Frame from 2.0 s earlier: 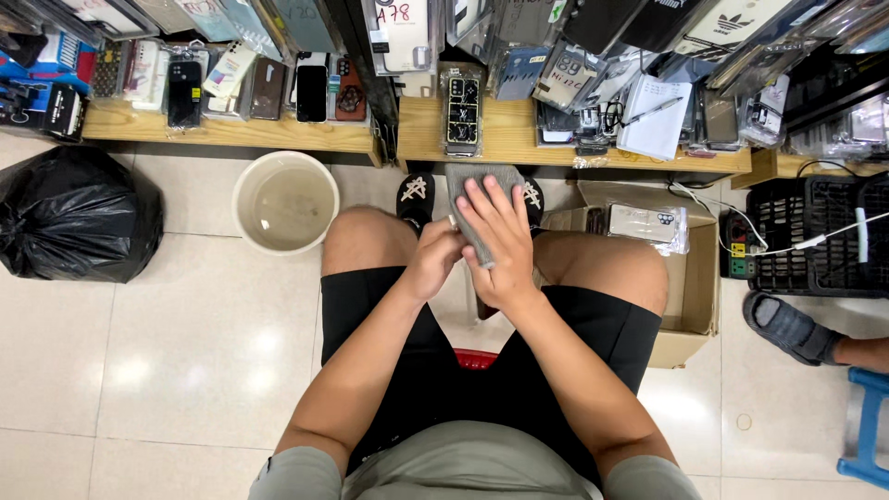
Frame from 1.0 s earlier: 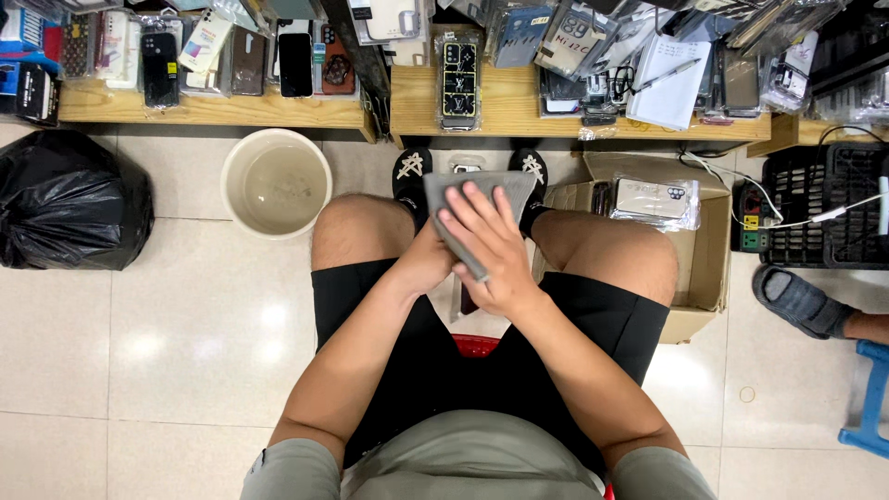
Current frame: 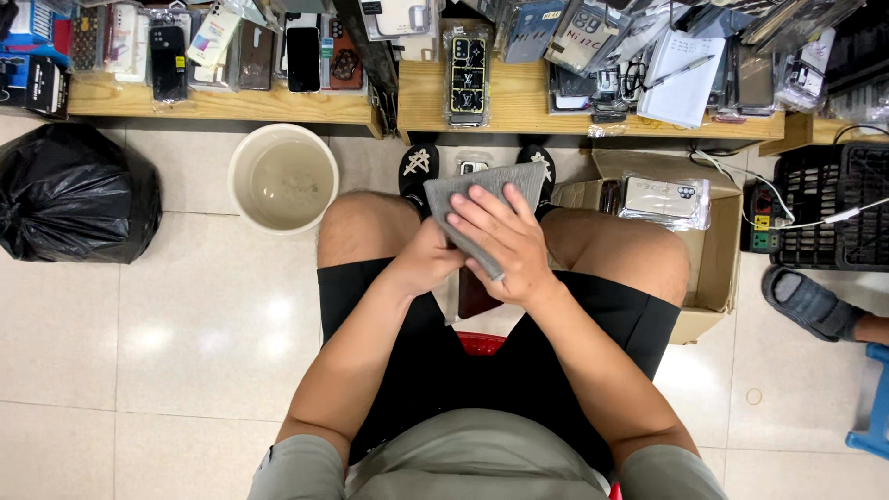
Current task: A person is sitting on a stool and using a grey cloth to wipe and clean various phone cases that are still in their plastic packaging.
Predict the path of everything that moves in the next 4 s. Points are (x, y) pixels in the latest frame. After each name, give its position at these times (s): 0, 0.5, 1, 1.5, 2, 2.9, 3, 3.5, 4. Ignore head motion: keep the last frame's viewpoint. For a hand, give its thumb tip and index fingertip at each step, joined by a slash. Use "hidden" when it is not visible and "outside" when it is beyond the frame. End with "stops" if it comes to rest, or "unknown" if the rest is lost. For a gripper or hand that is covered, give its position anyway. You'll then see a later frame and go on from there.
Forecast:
grey cloth: (481, 206) (482, 201) (534, 194) (475, 200) (529, 176) (493, 65) (499, 62) (543, 110) (539, 97)
maroon phone case in clear plastic bag: (476, 267) (482, 266) (486, 247) (479, 257) (495, 264) (495, 165) (494, 167) (481, 137) (452, 126)
left hand: (478, 253)/(493, 207) (480, 251)/(496, 211) (476, 240)/(479, 178) (484, 236)/(496, 189) (494, 252)/(512, 188) (503, 134)/(516, 101) (494, 149)/(507, 99) (476, 107)/(458, 40) (437, 85)/(403, 34)
right hand: (464, 265)/(448, 218) (461, 258)/(447, 215) (556, 191)/(530, 189) (464, 251)/(448, 196) (538, 176)/(512, 182) (484, 115)/(476, 63) (501, 95)/(496, 45) (558, 82)/(542, 100) (547, 107)/(545, 112)

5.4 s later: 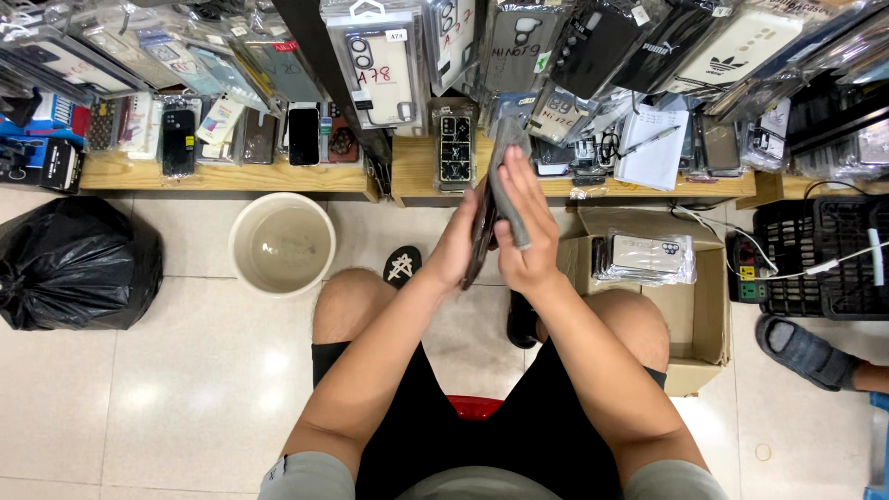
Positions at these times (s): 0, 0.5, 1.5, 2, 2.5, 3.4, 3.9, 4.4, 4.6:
grey cloth: (504, 187) (452, 234) (454, 234) (510, 174) (550, 161) (460, 239) (518, 172) (510, 186) (457, 219)
maroon phone case in clear plastic bag: (482, 222) (438, 165) (448, 157) (497, 212) (521, 217) (450, 164) (495, 231) (418, 185) (413, 179)
left hand: (474, 182)/(506, 165) (425, 161)/(422, 131) (427, 168)/(418, 136) (491, 209)/(499, 170) (516, 235)/(512, 189) (414, 176)/(424, 145) (496, 244)/(491, 181) (410, 199)/(408, 161) (408, 184)/(416, 156)
right hand: (503, 226)/(498, 167) (454, 281)/(435, 234) (437, 285)/(424, 240) (500, 199)/(507, 154) (549, 175)/(547, 143) (428, 293)/(424, 240) (519, 185)/(515, 128) (510, 223)/(502, 165) (444, 260)/(443, 211)

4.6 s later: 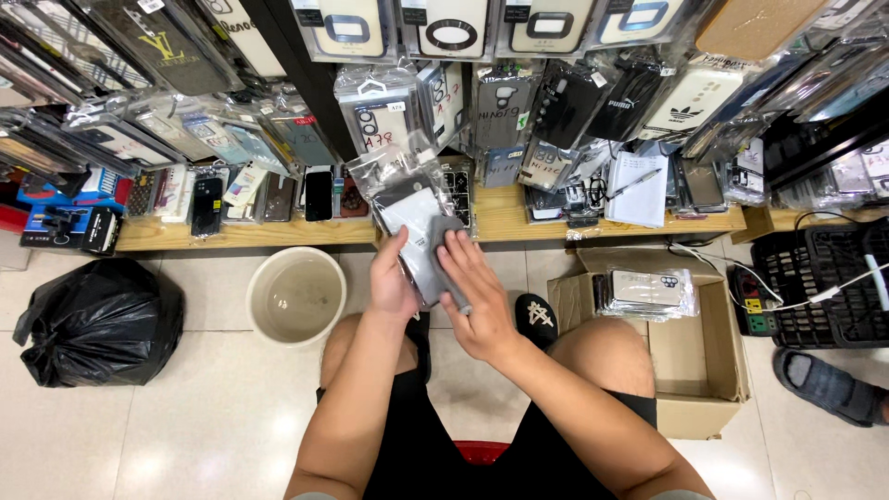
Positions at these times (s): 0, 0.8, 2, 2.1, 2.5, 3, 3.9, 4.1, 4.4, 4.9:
grey cloth: (450, 256) (512, 236) (505, 207) (512, 207) (480, 216) (484, 221) (474, 237) (473, 245) (498, 229) (470, 231)
maroon phone case in clear plastic bag: (413, 225) (451, 250) (479, 256) (477, 256) (457, 254) (442, 250) (455, 287) (457, 293) stops
left hand: (408, 229)/(416, 205) (439, 242)/(433, 228) (486, 257)/(485, 236) (484, 258)/(484, 230) (462, 241)/(476, 241) (456, 238)/(462, 242) (470, 263)/(484, 234) (469, 277)/(483, 248) (470, 273)/(474, 224) (467, 272)/(474, 229)
right hand: (440, 292)/(437, 249) (530, 220)/(532, 236) (515, 211)/(505, 184) (526, 188)/(499, 197) (466, 253)/(458, 215) (468, 253)/(462, 220) (448, 280)/(431, 237) (438, 288)/(423, 251) (500, 228)/(489, 207) (451, 275)/(437, 238)

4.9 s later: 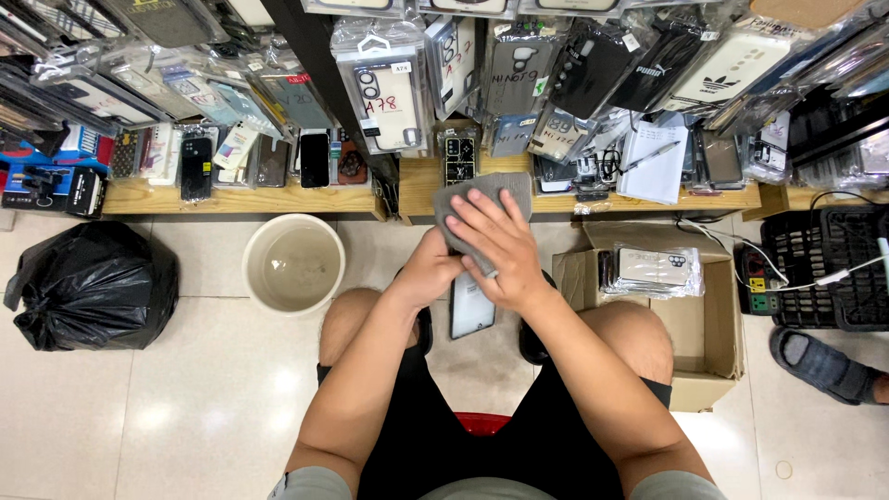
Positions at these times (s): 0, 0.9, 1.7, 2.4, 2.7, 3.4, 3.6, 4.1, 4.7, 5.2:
grey cloth: (481, 212) (492, 214) (490, 203) (480, 222) (479, 213) (506, 208) (511, 199) (478, 218) (515, 257) (519, 236)
maroon phone case in clear plastic bag: (469, 278) (466, 284) (476, 277) (480, 289) (470, 286) (471, 293) (474, 296) (461, 270) (440, 241) (452, 211)
left hand: (475, 253)/(484, 208) (465, 263)/(467, 203) (471, 268)/(478, 199) (483, 248)/(493, 209) (479, 251)/(492, 221) (476, 261)/(481, 209) (478, 265)/(491, 212) (451, 232)/(450, 185) (411, 203)/(403, 159) (458, 211)/(459, 201)
right hand: (460, 259)/(446, 218) (495, 237)/(482, 206) (487, 230)/(485, 189) (462, 256)/(454, 218) (459, 246)/(451, 210) (509, 216)/(496, 194) (524, 197)/(502, 210) (473, 244)/(467, 209) (478, 223)/(472, 236) (503, 209)/(502, 219)

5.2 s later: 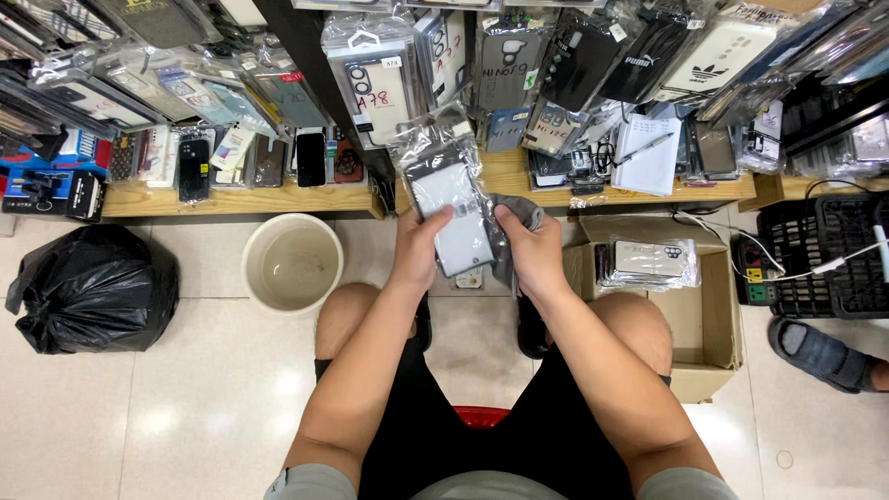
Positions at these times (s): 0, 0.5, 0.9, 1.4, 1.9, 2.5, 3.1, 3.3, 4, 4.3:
grey cloth: (514, 229) (469, 214) (483, 216) (534, 195) (470, 204) (527, 190) (447, 229) (462, 245) (466, 219) (465, 234)
maroon phone case in clear plastic bag: (447, 206) (397, 186) (433, 193) (481, 225) (420, 189) (455, 208) (401, 192) (378, 176) (405, 187) (376, 174)
left hand: (453, 205)/(453, 195) (402, 186)/(409, 179) (454, 200)/(458, 194) (493, 236)/(490, 237) (442, 196)/(439, 186) (450, 205)/(460, 203) (382, 170)/(402, 172) (351, 171)/(368, 169) (386, 175)/(401, 168) (355, 169)/(373, 161)
right hand: (497, 202)/(496, 212) (461, 243)/(457, 211) (486, 221)/(479, 194) (547, 167)/(529, 171) (463, 233)/(461, 197) (533, 205)/(519, 171) (449, 261)/(442, 226) (461, 246)/(449, 261) (470, 240)/(457, 210) (472, 224)/(456, 243)

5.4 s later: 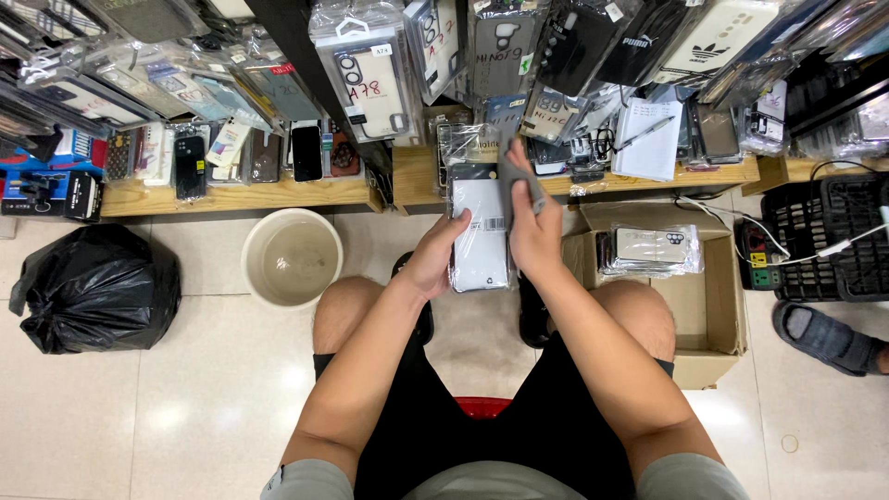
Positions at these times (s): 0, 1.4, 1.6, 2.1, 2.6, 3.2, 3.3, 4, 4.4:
grey cloth: (517, 181) (534, 160) (484, 190) (495, 185) (463, 212) (482, 197) (459, 218) (504, 173) (422, 259)
maroon phone case in clear plastic bag: (478, 219) (492, 229) (472, 241) (459, 231) (447, 243) (436, 210) (417, 187) (467, 238) (403, 192)
left hand: (465, 208)/(479, 203) (475, 212)/(476, 190) (469, 231)/(480, 211) (464, 208)/(478, 191) (458, 231)/(470, 227) (409, 164)/(422, 163) (386, 154)/(417, 154) (461, 201)/(466, 194) (385, 164)/(411, 166)
right hand: (520, 181)/(506, 155) (540, 176)/(527, 145) (458, 226)/(454, 189) (488, 214)/(477, 183) (437, 246)/(429, 214) (468, 227)/(458, 194) (442, 255)/(427, 227) (502, 164)/(482, 188) (406, 303)/(396, 261)

